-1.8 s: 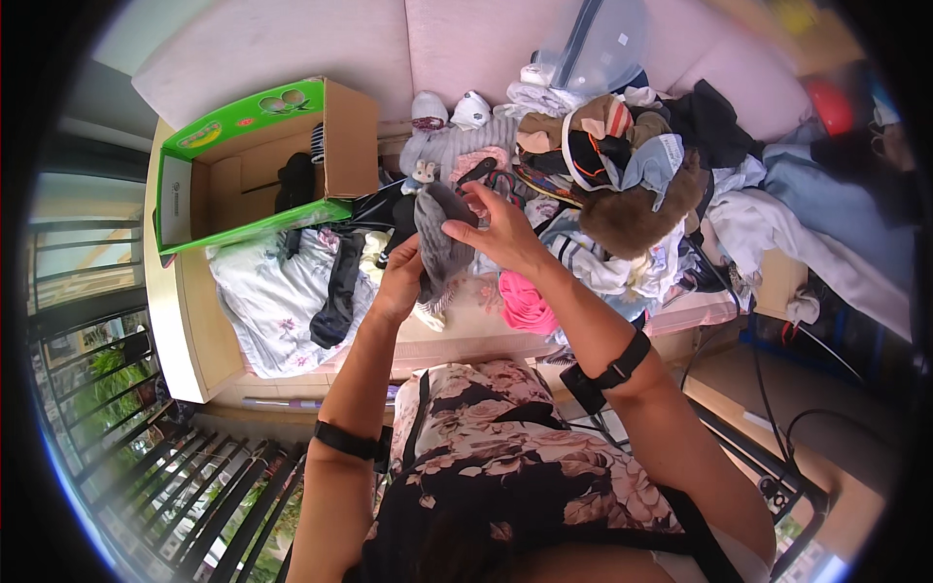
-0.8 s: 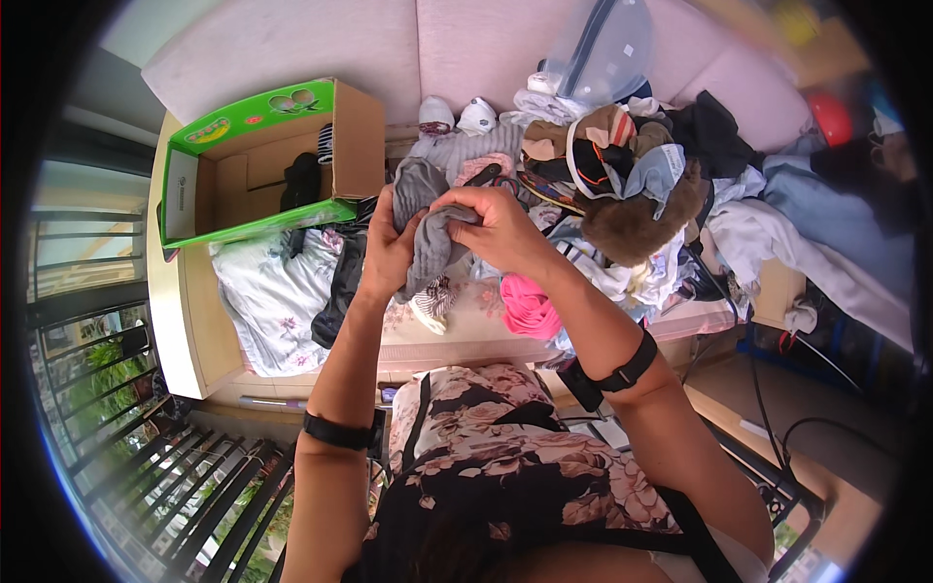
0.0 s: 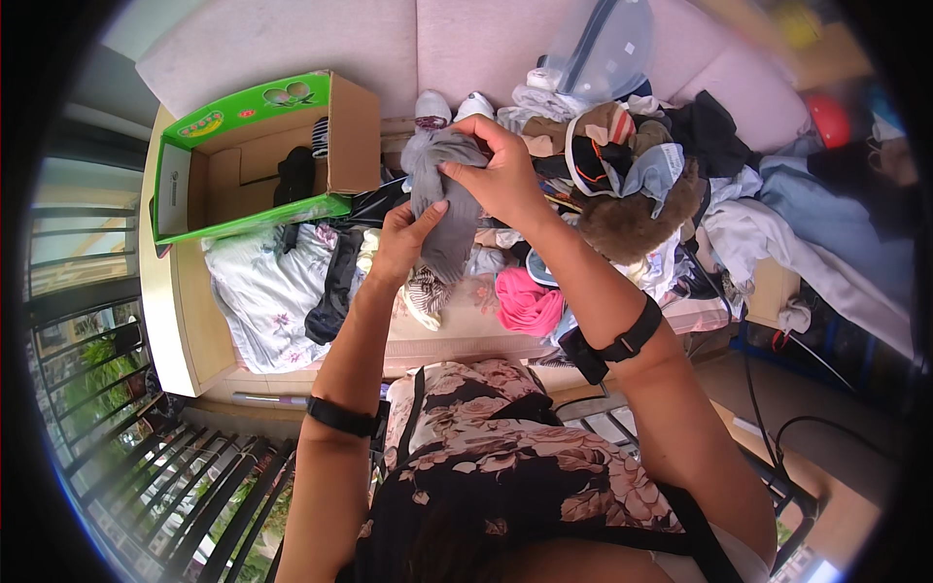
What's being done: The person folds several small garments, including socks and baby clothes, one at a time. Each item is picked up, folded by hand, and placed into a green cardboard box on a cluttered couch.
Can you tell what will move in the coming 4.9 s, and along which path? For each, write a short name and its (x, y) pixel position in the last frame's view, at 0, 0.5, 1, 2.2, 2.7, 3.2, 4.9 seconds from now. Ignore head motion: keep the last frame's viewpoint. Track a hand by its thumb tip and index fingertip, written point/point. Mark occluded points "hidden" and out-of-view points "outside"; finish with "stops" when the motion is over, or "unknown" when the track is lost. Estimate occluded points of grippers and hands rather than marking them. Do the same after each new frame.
pair of gray socks: (445, 201) (451, 234) (466, 208) (442, 225) (444, 225) (446, 232) (491, 172)
left hand: (442, 203)/(447, 206) (422, 210)/(452, 209) (447, 230)/(460, 226) (435, 243)/(442, 232) (425, 257)/(433, 239) (426, 263)/(437, 243) (457, 225)/(467, 194)
right hand: (441, 171)/(444, 143) (464, 197)/(462, 171) (487, 144)/(471, 131) (470, 196)/(466, 202) (495, 205)/(486, 170) (490, 226)/(479, 191) (516, 107)/(535, 94)

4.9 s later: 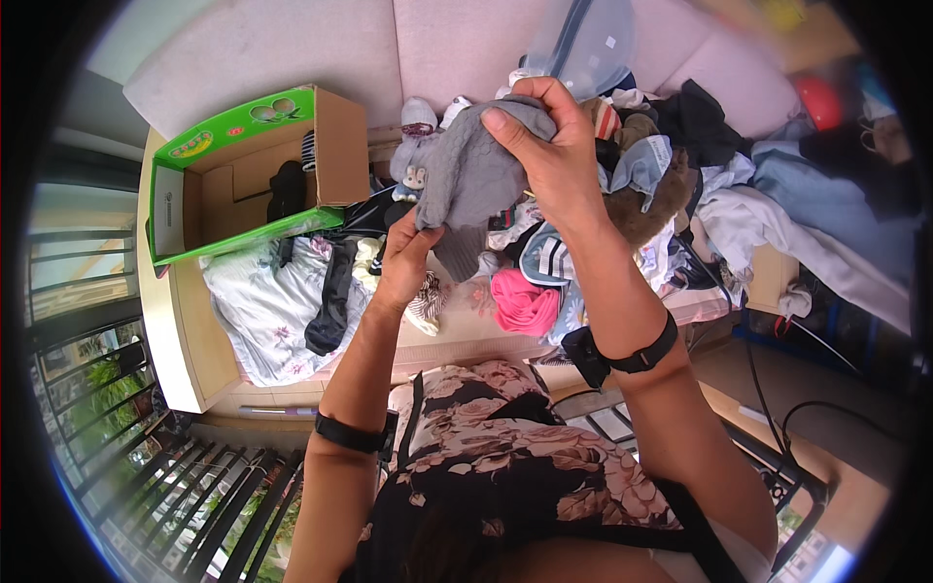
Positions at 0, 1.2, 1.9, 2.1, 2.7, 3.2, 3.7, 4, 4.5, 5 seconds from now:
pair of gray socks: (472, 178) (480, 211) (453, 273) (448, 253) (458, 249) (452, 261) (442, 254) (448, 252) (450, 243) (461, 239)
left hand: (444, 232)/(453, 200) (477, 237)/(463, 231) (441, 229)/(454, 224) (445, 236)/(447, 216) (448, 260)/(456, 253) (440, 260)/(452, 253) (426, 239)/(448, 241) (428, 228)/(455, 242) (438, 253)/(427, 231) (424, 223)/(430, 240)
right hand: (491, 113)/(510, 97) (517, 167)/(525, 156) (487, 250)/(466, 236) (487, 232)/(483, 192) (473, 231)/(471, 204) (478, 283)/(465, 241) (453, 285)/(459, 254) (459, 265)/(464, 255) (464, 253)/(468, 234) (478, 233)/(468, 222)

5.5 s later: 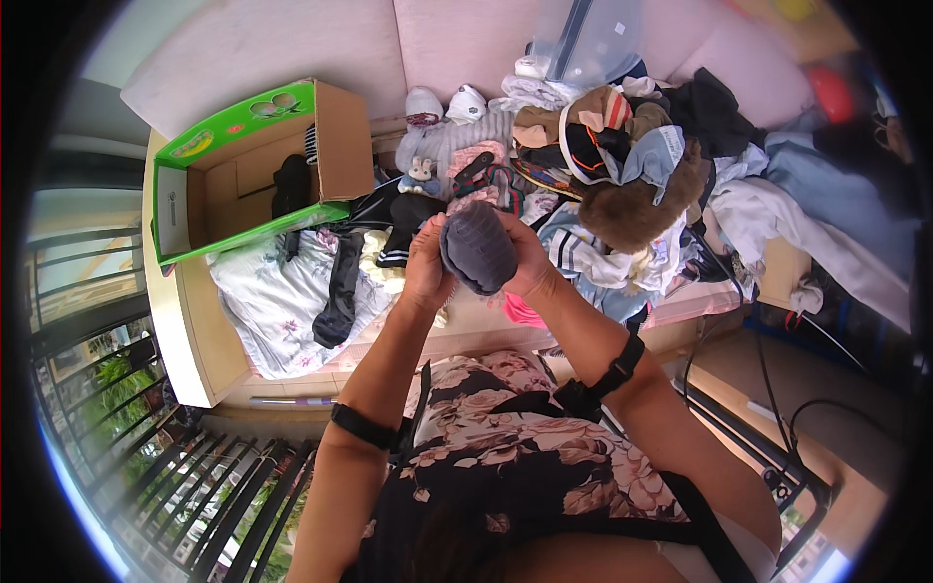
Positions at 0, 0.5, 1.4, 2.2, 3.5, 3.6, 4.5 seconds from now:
pair of gray socks: (477, 248) (443, 255) (430, 251) (293, 174) (313, 182) stops
brown and white striped socks: (435, 304) (435, 304) (435, 304) (435, 304) (445, 260) (442, 265) (453, 286)
left hand: (430, 217)/(456, 211) (422, 209)/(446, 213) (432, 245)/(427, 234) (283, 181)/(284, 183) (433, 297)/(425, 281) (445, 282)/(441, 265) (429, 282)/(432, 263)
right hand: (489, 218)/(465, 216) (464, 252)/(443, 239) (456, 221)/(459, 211) (478, 221)/(476, 215) (466, 277)/(468, 284) (463, 277)/(467, 287) (467, 266)/(455, 255)

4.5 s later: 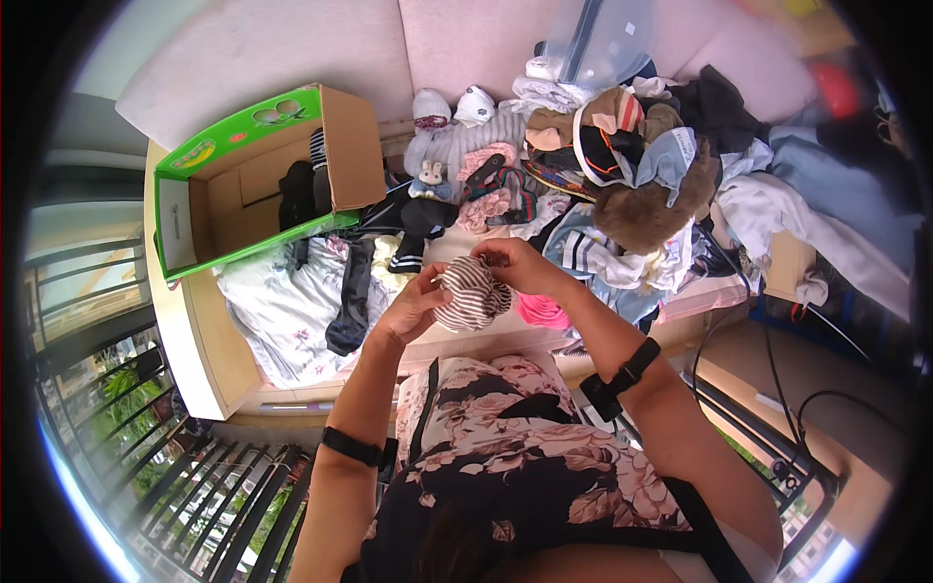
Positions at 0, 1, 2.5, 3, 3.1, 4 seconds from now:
brown and white striped socks: (471, 293) (401, 279) (522, 240) (489, 248) stops
left hand: (447, 291)/(449, 271) (363, 274)/(366, 265) (455, 271)/(450, 249) (453, 237)/(441, 248) (437, 233)/(428, 244) (491, 273)/(469, 211)
right hand: (484, 273)/(471, 261) (555, 212)/(545, 206) (540, 223)/(524, 215) (531, 223)/(530, 210) (533, 230)/(526, 218) (505, 230)/(502, 211)

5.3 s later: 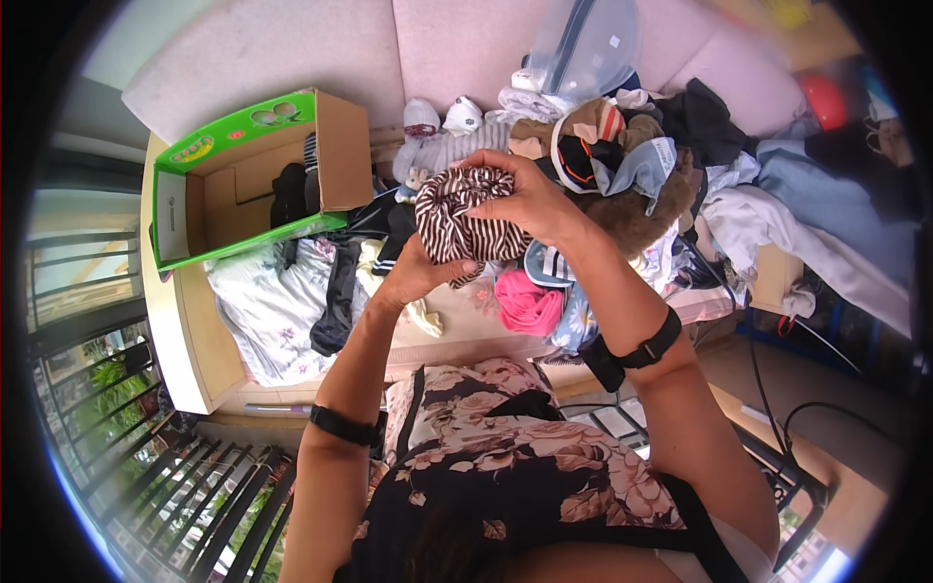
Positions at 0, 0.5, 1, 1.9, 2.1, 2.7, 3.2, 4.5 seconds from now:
brown and white striped socks: (468, 219) (454, 273) (454, 268) (452, 268) (454, 262) (463, 240) (458, 246) (462, 271)
left hand: (474, 265)/(469, 225) (428, 232)/(444, 224) (443, 248)/(456, 232) (439, 257)/(467, 255) (433, 251)/(466, 252) (452, 256)/(467, 261) (455, 271)/(460, 265) (426, 236)/(437, 226)
right hand: (471, 214)/(456, 182) (487, 287)/(461, 275) (469, 266)/(469, 227) (484, 273)/(471, 247) (483, 286)/(472, 236) (468, 252)/(479, 240) (467, 244)/(465, 238) (469, 269)/(452, 272)

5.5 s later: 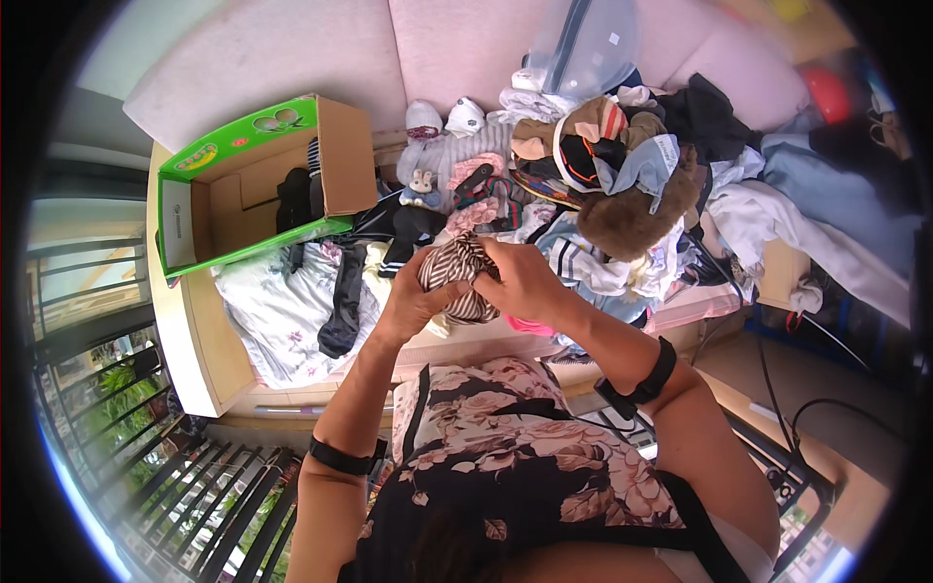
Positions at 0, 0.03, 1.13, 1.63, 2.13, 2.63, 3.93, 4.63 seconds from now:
brown and white striped socks: (459, 277) (459, 276) (468, 297) (460, 281) (460, 292) (473, 276) (454, 240) (296, 219)
left hand: (468, 288)/(457, 257) (466, 286)/(455, 257) (468, 296)/(471, 267) (452, 285)/(450, 247) (438, 260)/(442, 252) (451, 261)/(465, 242) (449, 265)/(449, 250) (290, 248)/(294, 243)
right hand: (478, 275)/(480, 252) (479, 275)/(480, 243) (468, 275)/(466, 274) (470, 277)/(476, 247) (470, 287)/(474, 267) (473, 272)/(483, 262) (499, 204)/(466, 212) (493, 231)/(482, 238)

